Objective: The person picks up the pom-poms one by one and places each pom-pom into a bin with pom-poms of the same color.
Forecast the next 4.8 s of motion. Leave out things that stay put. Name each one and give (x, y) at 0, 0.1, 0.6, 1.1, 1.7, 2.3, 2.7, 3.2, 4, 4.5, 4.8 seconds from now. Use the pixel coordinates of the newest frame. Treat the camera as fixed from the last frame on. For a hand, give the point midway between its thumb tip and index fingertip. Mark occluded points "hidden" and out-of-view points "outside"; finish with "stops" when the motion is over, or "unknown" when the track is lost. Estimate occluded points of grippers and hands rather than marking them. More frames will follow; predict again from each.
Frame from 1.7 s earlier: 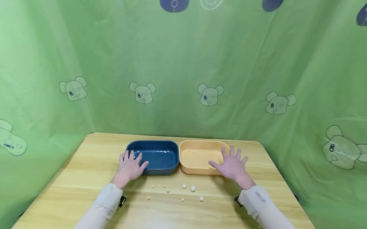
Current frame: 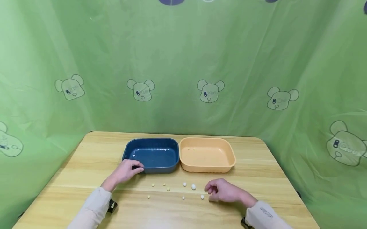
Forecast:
white pom-pom: (202, 197) (202, 197) (202, 197) (202, 196) (203, 196) (197, 189) (195, 184) (191, 174) (187, 168) (180, 162) (179, 159)
right hand: (215, 194) (214, 195) (210, 197) (210, 197) (210, 197) (205, 189) (203, 184) (199, 175) (195, 169) (189, 163) (186, 161)

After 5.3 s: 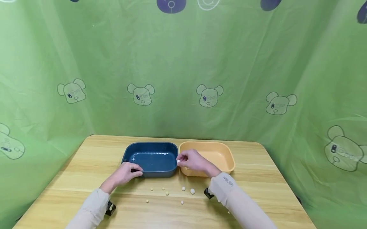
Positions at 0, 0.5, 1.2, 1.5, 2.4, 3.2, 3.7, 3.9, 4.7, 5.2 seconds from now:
white pom-pom: (178, 162) (176, 159) (172, 156) (171, 156) hidden hidden hidden hidden hidden hidden
right hand: (186, 162) (183, 160) (180, 157) (180, 156) (188, 161) (203, 178) (207, 187) (207, 189) (203, 191) (202, 191)

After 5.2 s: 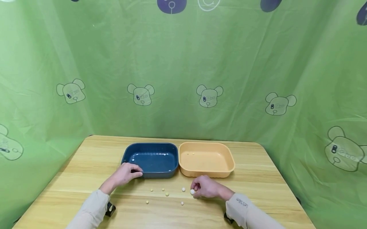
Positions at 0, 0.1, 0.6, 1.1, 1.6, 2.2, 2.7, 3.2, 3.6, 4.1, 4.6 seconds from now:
large white pom-pom: (192, 191) (193, 192) (192, 192) (193, 193) (193, 190) (192, 188) (190, 185) (188, 181) (186, 177) (185, 173) (183, 168)
right hand: (202, 192) (202, 192) (201, 193) (202, 193) (202, 192) (200, 189) (199, 187) (197, 183) (195, 179) (194, 175) (191, 170)

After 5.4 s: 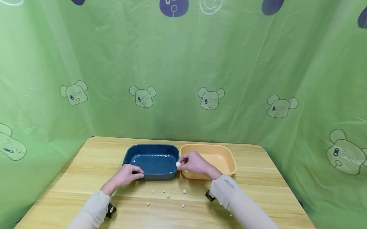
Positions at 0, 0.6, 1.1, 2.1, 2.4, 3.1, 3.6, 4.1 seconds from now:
large white pom-pom: (178, 164) (177, 162) (175, 160) (172, 163) (171, 162) (172, 157) stops
right hand: (187, 166) (186, 164) (184, 162) (181, 164) (180, 164) (181, 158) stops

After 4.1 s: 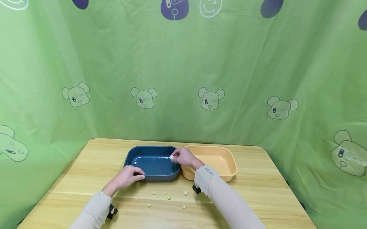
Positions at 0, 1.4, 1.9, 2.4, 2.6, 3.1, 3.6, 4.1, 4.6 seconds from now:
right hand: (181, 159) (190, 170) (197, 182) (199, 188) (199, 188) (197, 189) (196, 190) (197, 189) (199, 189)

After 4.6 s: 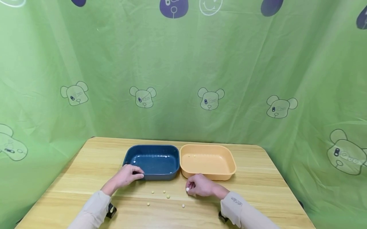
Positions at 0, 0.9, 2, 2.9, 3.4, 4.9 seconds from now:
white pom-pom: (188, 189) (186, 185) (180, 174) (173, 165) (169, 165) (171, 159)
right hand: (197, 190) (195, 186) (188, 175) (181, 166) (178, 166) (180, 160)

